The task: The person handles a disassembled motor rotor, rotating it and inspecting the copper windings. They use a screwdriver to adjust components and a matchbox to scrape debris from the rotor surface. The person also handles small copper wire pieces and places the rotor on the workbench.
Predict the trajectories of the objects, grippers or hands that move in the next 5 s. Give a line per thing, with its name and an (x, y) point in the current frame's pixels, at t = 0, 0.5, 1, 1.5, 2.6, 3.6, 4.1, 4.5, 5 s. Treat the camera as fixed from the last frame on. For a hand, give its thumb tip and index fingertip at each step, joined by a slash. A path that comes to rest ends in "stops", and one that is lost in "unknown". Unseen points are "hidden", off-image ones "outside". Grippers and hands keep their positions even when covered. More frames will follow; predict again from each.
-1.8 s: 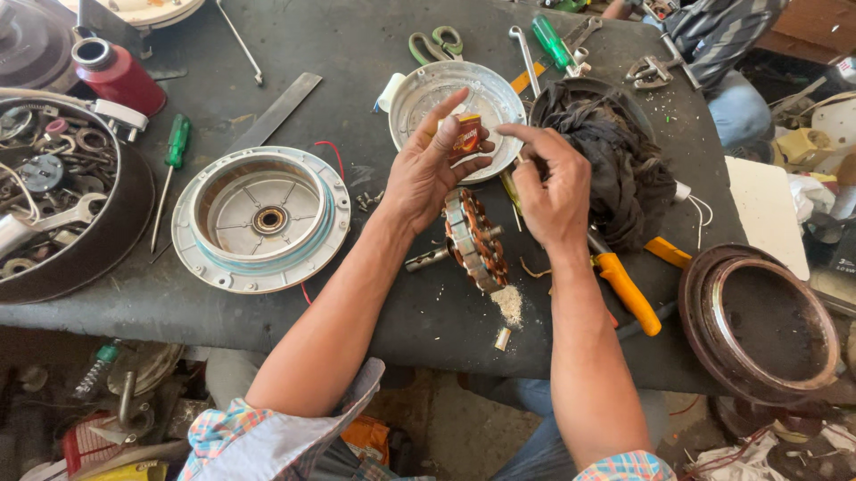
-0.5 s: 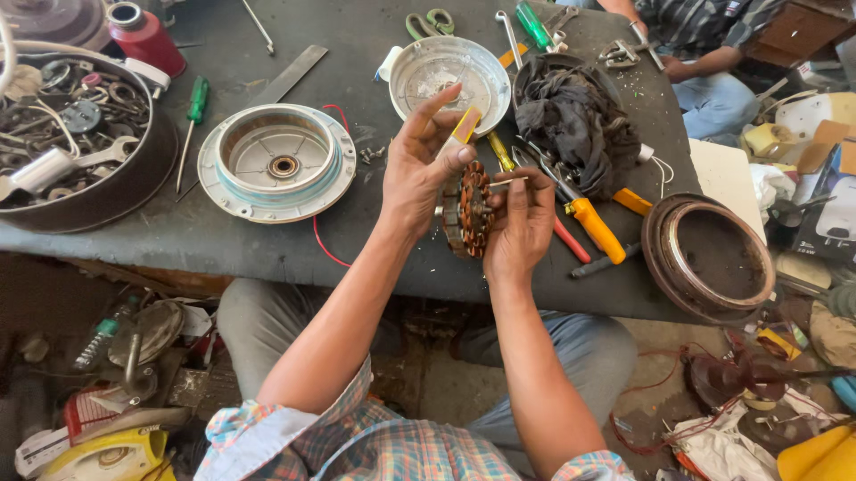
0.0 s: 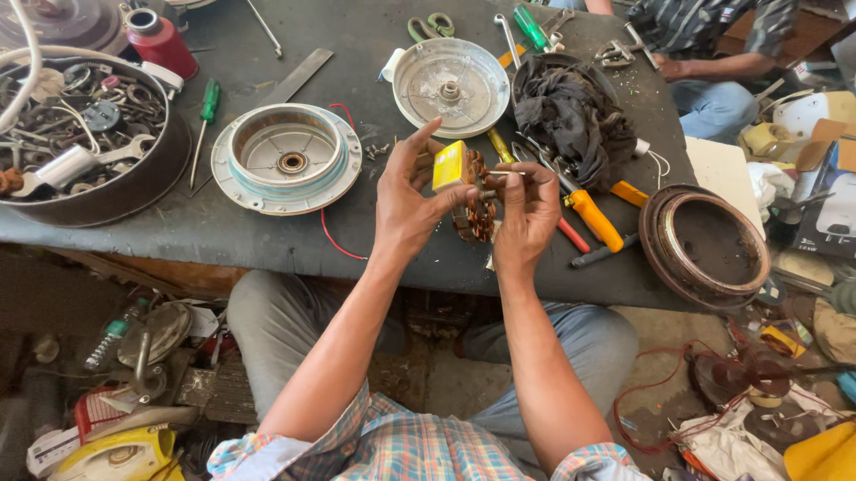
wooden matchstick: (503, 172) (503, 171) (495, 173) (495, 155) (491, 164) (492, 164) (490, 162) (512, 158) (541, 152)
left hand: (477, 193)/(439, 120) (468, 196)/(443, 125) (481, 197)/(437, 119) (480, 196)/(428, 113) (472, 190)/(421, 115) (472, 189)/(417, 114) (470, 186)/(416, 113) (470, 182)/(416, 111) (466, 178)/(415, 114)
right hand: (514, 174)/(513, 168) (514, 174)/(513, 169) (496, 175)/(501, 170) (504, 158)/(505, 153) (505, 164)/(503, 160) (505, 164)/(503, 160) (504, 165)/(503, 161) (521, 155)/(520, 136) (477, 164)/(481, 158)

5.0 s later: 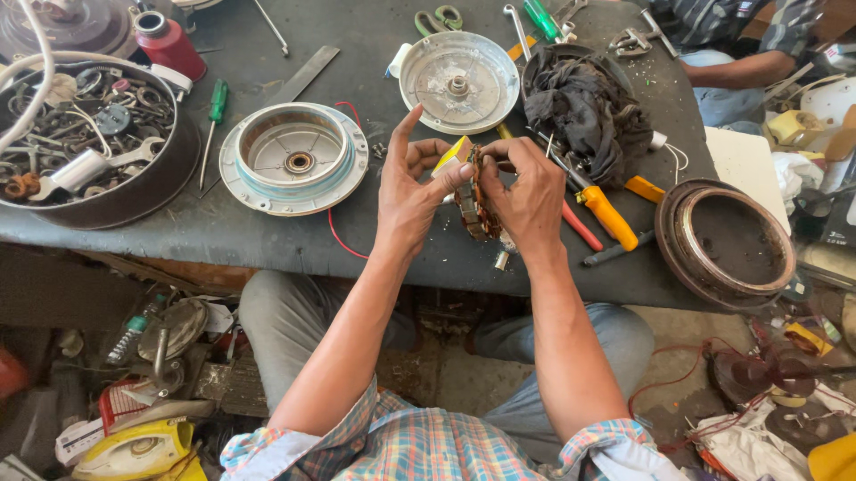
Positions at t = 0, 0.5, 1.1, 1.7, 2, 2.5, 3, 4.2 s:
motor rotor with copper windings: (476, 198) (479, 195) (476, 196) (475, 196) (473, 197) (479, 208) (475, 217) (476, 215)
right hand: (484, 157)/(489, 151) (507, 151)/(503, 149) (500, 157)/(504, 132) (491, 159)/(500, 126) (489, 162)/(502, 118) (506, 156)/(514, 120) (487, 164)/(500, 136) (486, 160)/(503, 134)

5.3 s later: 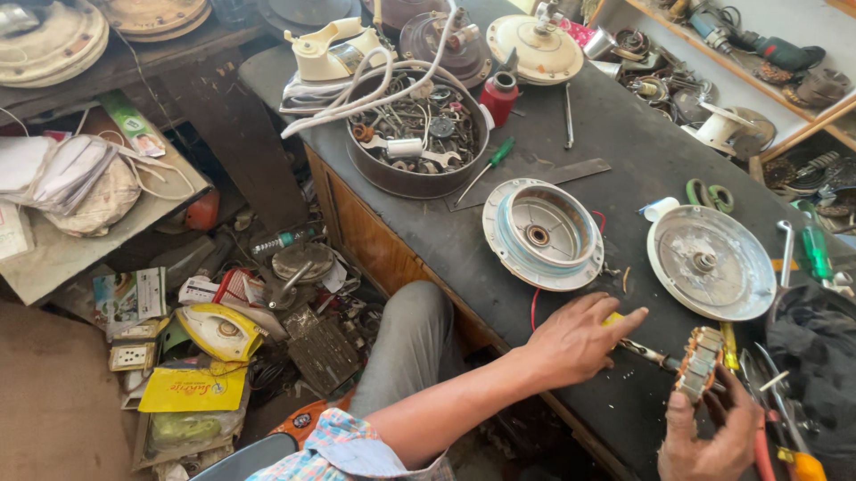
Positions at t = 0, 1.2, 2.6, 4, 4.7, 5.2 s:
motor rotor with copper windings: (698, 366) (702, 365) (724, 388) stops
small copper wire coil: (364, 134) (384, 106) (612, 385) (597, 461) (568, 458) (567, 465)
left hand: (616, 365)/(650, 305) (393, 121)/(402, 68) (611, 380)/(623, 318) (591, 438)/(606, 400) (572, 478)/(604, 428) outside/(605, 413)
right hand: (674, 392)/(717, 381) (682, 392)/(725, 386) (657, 427)/(660, 413) outside/(637, 465) outside/(603, 475) outside/(600, 477)

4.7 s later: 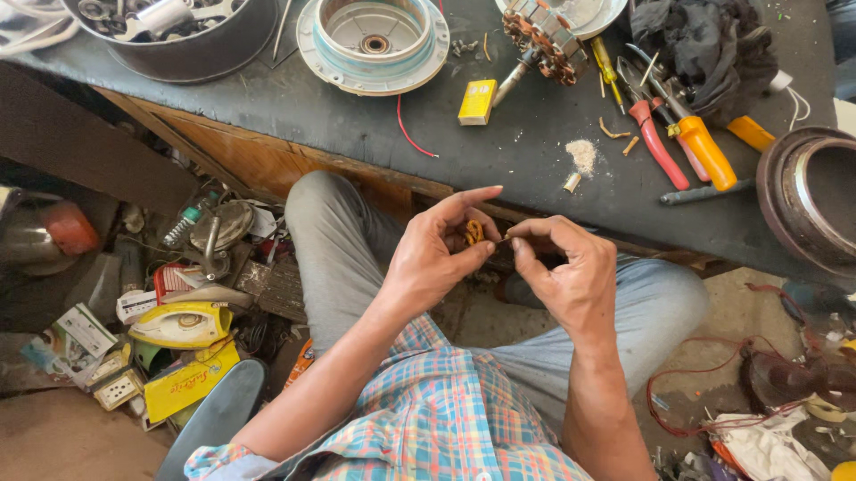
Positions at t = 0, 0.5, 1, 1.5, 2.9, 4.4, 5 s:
small copper wire coil: (473, 234) (470, 237) (456, 237) (452, 238) (426, 227) (438, 254) hidden
thin copper wire piece: (503, 240) (503, 248) (501, 243) (489, 254) (474, 250) (464, 264) (510, 255)
left hand: (489, 250)/(498, 189) (490, 254)/(488, 173) (476, 253)/(468, 170) (477, 257)/(463, 164) (464, 244)/(414, 141) (454, 254)/(460, 184) (437, 274)/(457, 205)
right hand: (519, 243)/(519, 233) (522, 247)/(520, 238) (513, 256)/(530, 223) (500, 263)/(505, 216) (487, 260)/(503, 212) (484, 270)/(478, 257) (515, 297)/(512, 288)

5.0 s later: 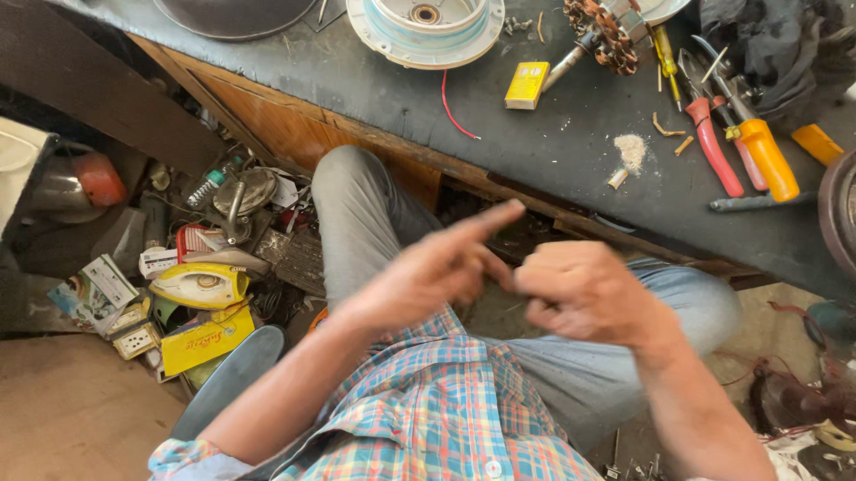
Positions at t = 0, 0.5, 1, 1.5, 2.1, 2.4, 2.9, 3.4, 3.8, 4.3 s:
thin copper wire piece: (549, 250) (588, 246) (577, 226) (524, 222) (522, 240) (522, 260) (516, 280) (512, 277) (506, 266) (499, 253)
left hand: (470, 263)/(497, 192) (315, 92)/(319, 26) unknown
right hand: (547, 294)/(546, 285) (607, 241)/(598, 231) (588, 221)/(583, 211) (516, 228)/(523, 212) (523, 248)/(540, 223) (524, 264)/(534, 230) (517, 292)/(529, 250) (503, 282)/(539, 247) (538, 272)/(562, 239) (501, 250)/(511, 246)

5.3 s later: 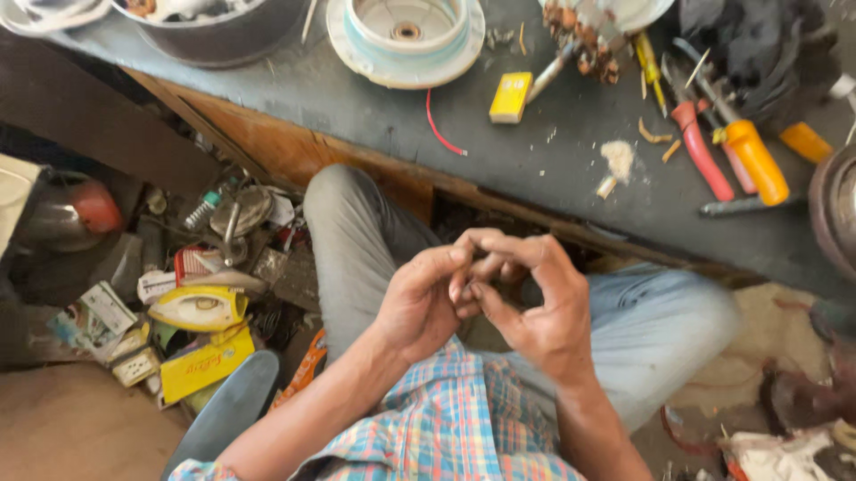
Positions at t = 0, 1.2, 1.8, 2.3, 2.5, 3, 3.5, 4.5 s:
left hand: (453, 250)/(449, 289) (423, 238)/(417, 273) (442, 261)/(439, 290) (412, 249)/(409, 281) (405, 246)/(401, 277) (427, 239)/(422, 257) (397, 227)/(389, 248) (417, 186)/(405, 213)
right hand: (481, 285)/(494, 243) (505, 274)/(514, 262) (490, 275)/(493, 268) (493, 268)/(493, 265) (486, 261)/(484, 258) unknown

